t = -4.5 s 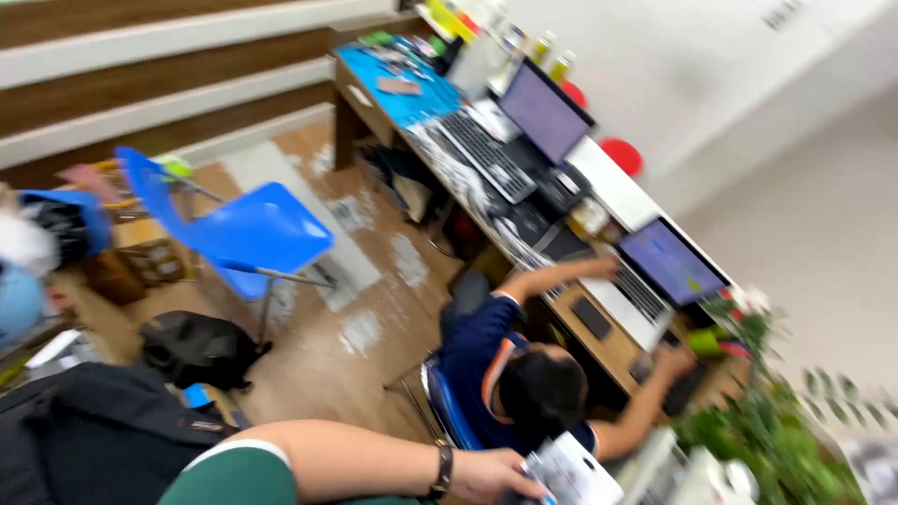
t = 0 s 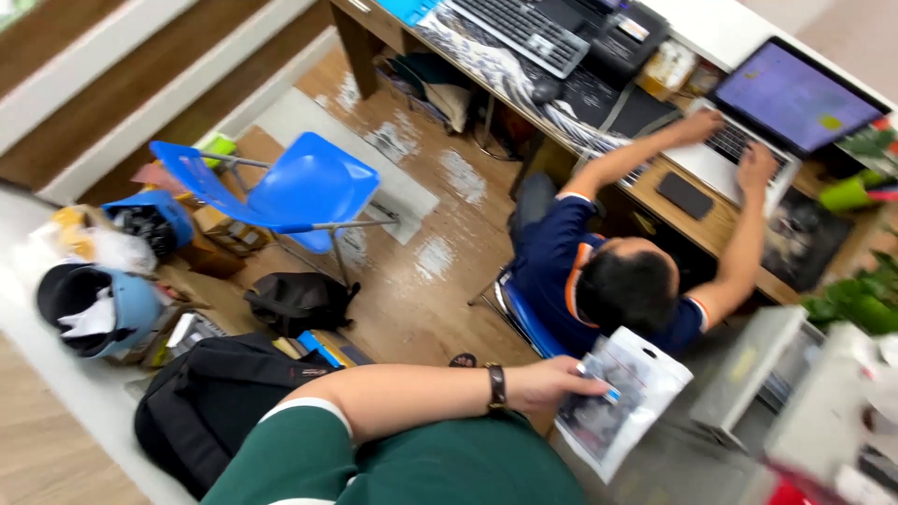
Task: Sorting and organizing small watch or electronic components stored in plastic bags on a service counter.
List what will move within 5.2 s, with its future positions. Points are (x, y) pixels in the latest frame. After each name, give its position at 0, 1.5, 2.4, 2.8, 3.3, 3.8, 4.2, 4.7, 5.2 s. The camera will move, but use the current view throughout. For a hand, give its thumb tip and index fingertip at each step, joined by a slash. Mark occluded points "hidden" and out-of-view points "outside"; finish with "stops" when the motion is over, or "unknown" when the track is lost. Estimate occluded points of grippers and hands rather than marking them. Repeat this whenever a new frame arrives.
white hang-tab pouch with flex cable: (627, 396) outside outside outside outside outside outside outside outside
grey antistatic bags with blue label: (600, 404) outside outside outside outside outside outside outside outside
left hand: (604, 387)/(615, 394) outside outside outside outside outside outside outside outside
right hand: (818, 487)/(790, 443) outside outside outside outside outside outside outside outside

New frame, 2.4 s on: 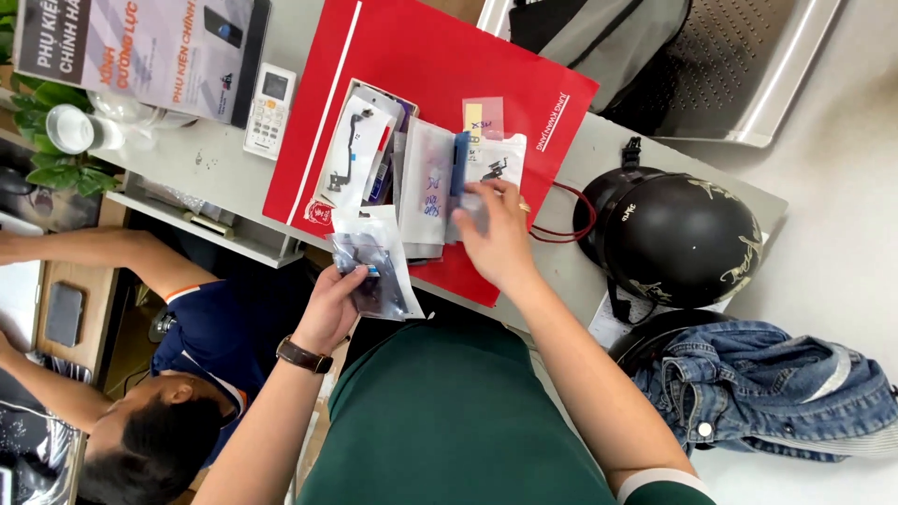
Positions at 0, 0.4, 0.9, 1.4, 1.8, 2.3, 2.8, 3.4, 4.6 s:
white hang-tab pouch with flex cable: (376, 258) (376, 263) (386, 261) (401, 262) (471, 257) (446, 210) (436, 193) (433, 166) (422, 156)
grey antistatic bags with blue label: (370, 275) (375, 279) (385, 276) (397, 279) (460, 275) (443, 232) (439, 221) (481, 191) (492, 188)
stack of flat phone-part packets: (456, 185) (461, 187) (461, 187) (468, 186) (479, 177) (485, 184) (478, 177) (458, 157) (458, 157)
small clear bag with yellow label: (483, 118) (480, 118) (490, 176) (481, 220) hidden hidden hidden hidden hidden
left hand: (362, 266)/(372, 264) (364, 268)/(376, 263) (375, 266)/(386, 260) (392, 266)/(403, 265) (454, 276)/(458, 262) (441, 230)/(444, 227) (450, 217)/(436, 206) (421, 187)/(433, 175) (429, 196)/(416, 165)
right hand: (454, 220)/(463, 188) (493, 135)/(510, 111) (499, 188)/(502, 183) (485, 212)/(527, 163) (493, 201)/(530, 156) (500, 189)/(512, 170) (497, 197)/(525, 154) (485, 195)/(486, 183) (508, 200)/(499, 183)

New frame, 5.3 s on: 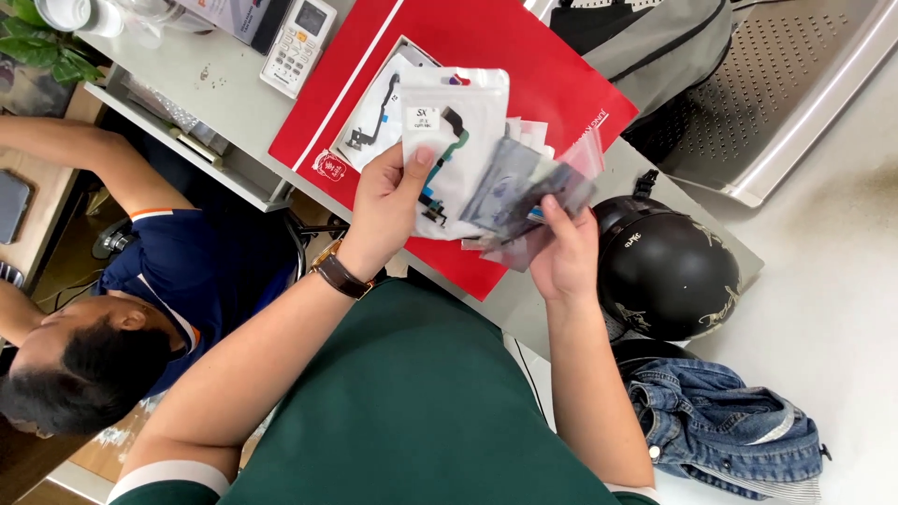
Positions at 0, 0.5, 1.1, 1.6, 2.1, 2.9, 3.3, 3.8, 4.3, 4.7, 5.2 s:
white hang-tab pouch with flex cable: (449, 151) (457, 192) hidden hidden hidden hidden hidden hidden hidden hidden hidden
grey antistatic bags with blue label: (533, 203) (566, 229) (508, 205) (511, 193) (505, 180) (487, 198) stops
bundle of flex cable packets: (379, 109) (379, 109) (379, 109) (379, 109) (379, 109) (385, 89) (382, 79) (376, 71) (378, 84) stops
clear bag with black cable and round sticker: hidden hidden hidden hidden hidden hidden hidden hidden (435, 106) (457, 91) (534, 183)
left hand: (423, 145)/(441, 159) (439, 189)/(426, 148) (490, 224)/(468, 172) (492, 206)/(474, 161) (488, 211)/(486, 157) (364, 117)/(365, 93) (362, 115)/(360, 99) (369, 115)/(363, 104) (376, 129)/(371, 94) (367, 129)/(367, 94) (367, 127)/(364, 98)
right hand: (548, 195)/(548, 179) (564, 216)/(575, 208) (497, 196)/(562, 162) (496, 189)/(518, 177) (493, 173)/(562, 146) (530, 204)/(564, 167) (446, 221)/(448, 193) (385, 124)/(384, 90) (412, 100)/(402, 62) (463, 90)/(454, 66) (518, 157)/(548, 166)

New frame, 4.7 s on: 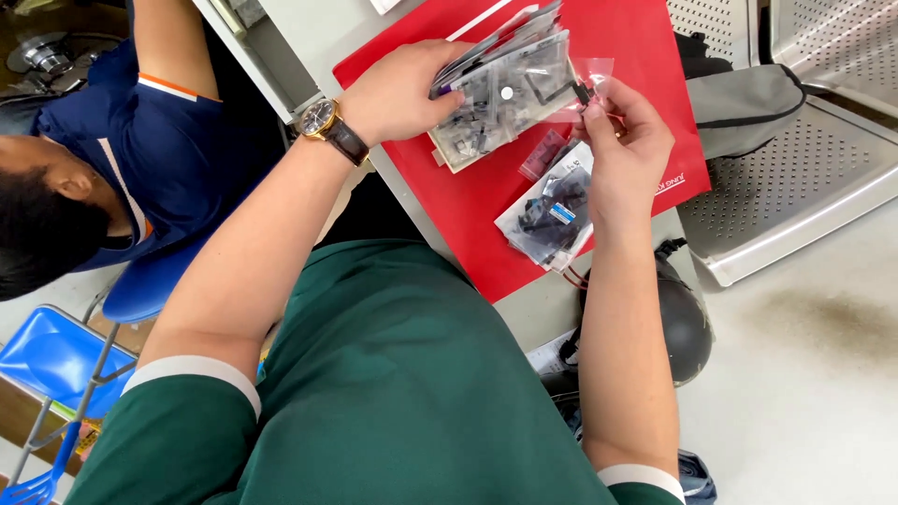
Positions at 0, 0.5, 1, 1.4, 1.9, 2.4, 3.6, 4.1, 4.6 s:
clear bag with black cable and round sticker: (561, 87) (629, 236) (650, 278) (606, 219) (505, 174) stops
small clear bag with black component: hidden hidden hidden hidden hidden hidden (496, 112) (511, 118) (557, 139)
left hand: (464, 94)/(477, 52) (467, 93)/(471, 54) (475, 115)/(484, 40) (462, 94)/(474, 43) (463, 90)/(478, 46) (465, 96)/(476, 55) (465, 91)/(468, 57) (462, 89)/(463, 53) (461, 87)/(458, 51)
right hand: (593, 107)/(597, 78) (640, 221)/(668, 246) (684, 269)/(690, 295) (638, 244)/(650, 248) (571, 177)/(599, 139) (502, 99)/(512, 61) (496, 128)/(504, 105) (554, 123)/(549, 120) (587, 150)/(586, 145)

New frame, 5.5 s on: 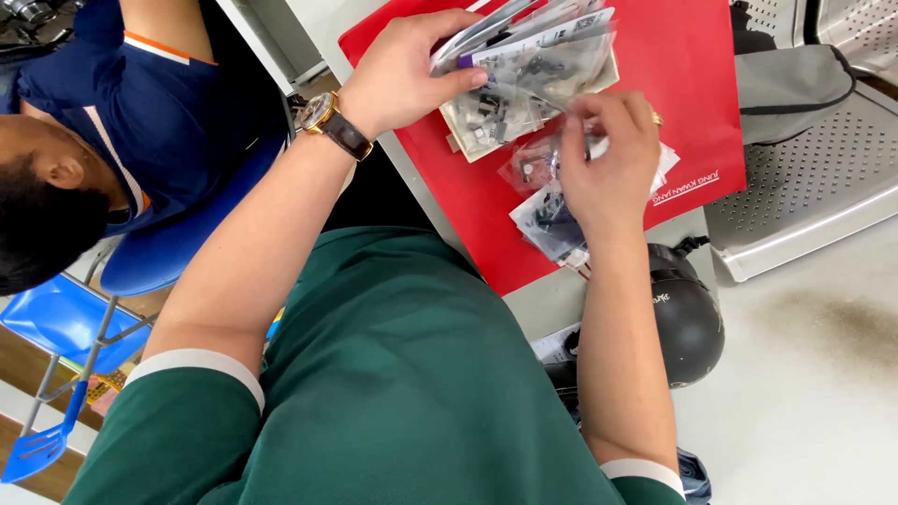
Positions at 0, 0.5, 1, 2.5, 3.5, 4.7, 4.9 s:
small clear bag with metal component: (564, 107) (604, 146) (602, 145) (585, 148) stops
small clear zip bag with tiny part: hidden hidden hidden (601, 221) (573, 308) hidden hidden
left hand: (488, 75)/(488, 25) (486, 71)/(481, 24) (485, 70)/(479, 23) (494, 137)/(491, 1) (547, 329)/(559, 302) (469, 125)/(475, 131) (452, 114)/(470, 123)
right hand: (580, 119)/(571, 111) (638, 161)/(635, 157) (605, 150)/(616, 118) (622, 214)/(632, 216) (622, 300)/(609, 288) (537, 179)/(546, 154) (535, 175)/(541, 160)

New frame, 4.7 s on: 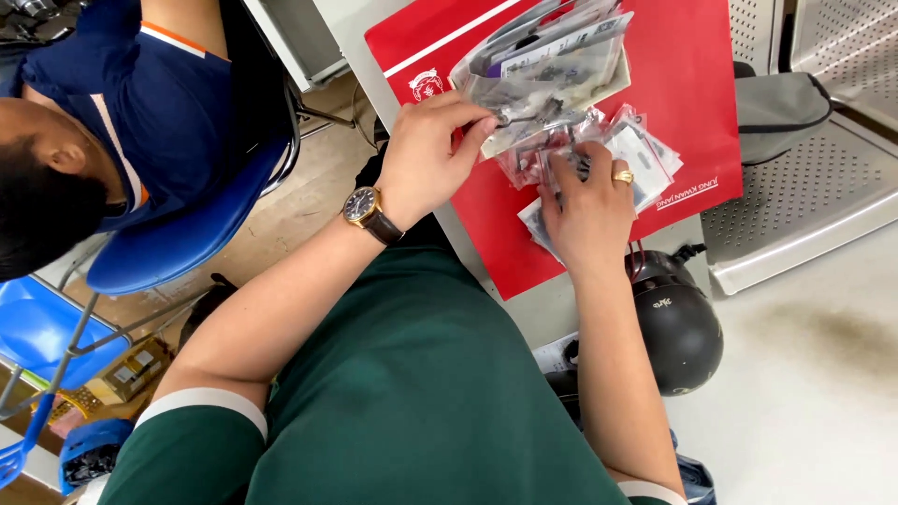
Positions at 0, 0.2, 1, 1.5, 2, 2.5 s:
clear bag with short black flex cable: (516, 115) (511, 118) (545, 208) (340, 247) outside outside
left hand: (489, 121)/(494, 129) (475, 109)/(491, 120) (513, 224)/(536, 206) (312, 260)/(319, 229) outside outside
right hand: (547, 181)/(557, 157) (545, 177)/(551, 164) (578, 186)/(577, 179) (365, 244)/(358, 218) outside outside

